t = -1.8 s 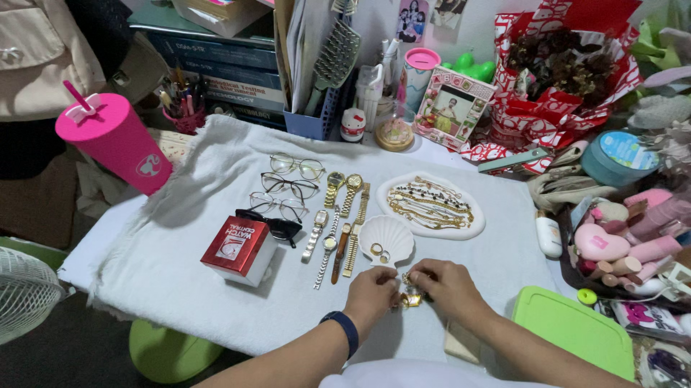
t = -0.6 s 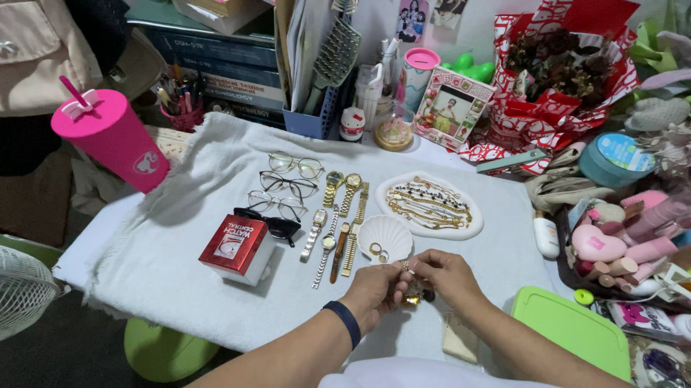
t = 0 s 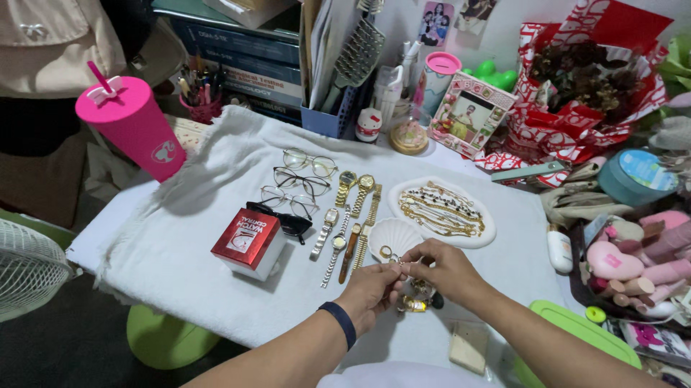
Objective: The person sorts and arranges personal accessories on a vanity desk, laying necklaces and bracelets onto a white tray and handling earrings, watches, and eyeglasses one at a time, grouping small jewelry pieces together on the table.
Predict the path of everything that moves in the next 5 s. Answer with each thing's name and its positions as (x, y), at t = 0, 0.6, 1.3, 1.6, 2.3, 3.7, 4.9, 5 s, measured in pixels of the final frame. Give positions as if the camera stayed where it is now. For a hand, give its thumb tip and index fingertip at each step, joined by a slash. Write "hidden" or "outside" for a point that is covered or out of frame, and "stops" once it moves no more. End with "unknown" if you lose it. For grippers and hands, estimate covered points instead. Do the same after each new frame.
left hand: (399, 267)/(403, 274) (378, 266)/(377, 260) (384, 267)/(385, 259) (384, 266)/(387, 260) (383, 266)/(386, 259) (386, 267)/(389, 261) (382, 282)/(392, 279) (386, 286)/(394, 282)
right hand: (405, 270)/(407, 263) (391, 248)/(394, 245) (387, 248)/(388, 247) (386, 249)/(388, 248) (391, 248)/(391, 246) (392, 246)/(393, 255) (426, 306)/(424, 301) (422, 304)/(424, 301)

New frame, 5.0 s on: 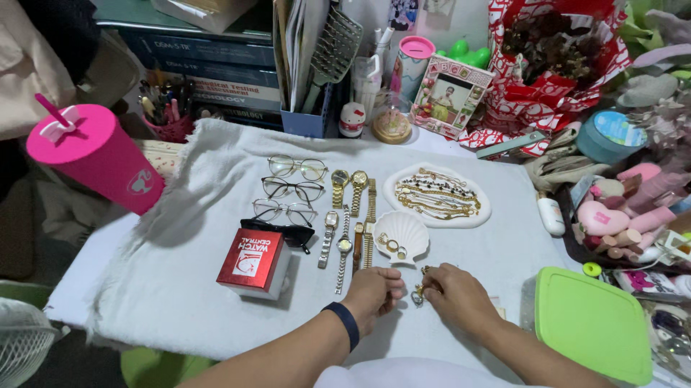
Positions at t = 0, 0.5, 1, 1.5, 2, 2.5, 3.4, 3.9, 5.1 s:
chunky gold ring: hidden (418, 280) (422, 273) (411, 264) (405, 264) (397, 256) (407, 230) (406, 231) hidden
left hand: (390, 280)/(398, 275) (410, 275)/(417, 282) (422, 276)/(414, 269) (407, 268)/(404, 261) (402, 268)/(396, 262) (394, 263)/(390, 258) (381, 260)/(387, 263) (377, 264)/(382, 264) (386, 275)/(384, 270)
right hand: (429, 292)/(430, 289) (428, 276)/(423, 276) (427, 271)/(422, 265) (419, 264)/(415, 267) (411, 265)/(409, 270) (405, 256)/(402, 258) (411, 231)/(412, 232) (410, 232)/(410, 233) (378, 230)/(381, 229)

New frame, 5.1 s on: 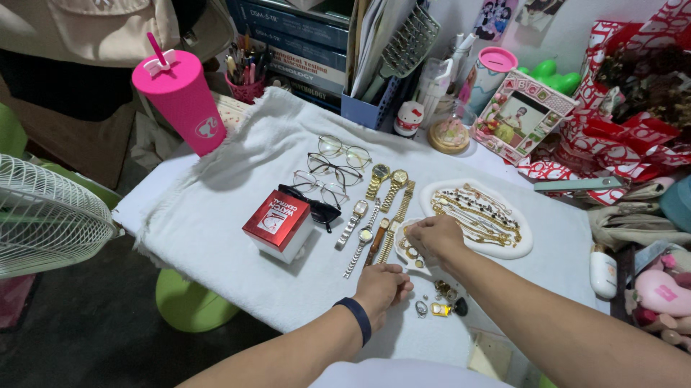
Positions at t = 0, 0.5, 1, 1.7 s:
right hand: (409, 231)/(413, 231) (406, 234)/(410, 236) (411, 235)/(413, 236) (437, 243)/(439, 243)

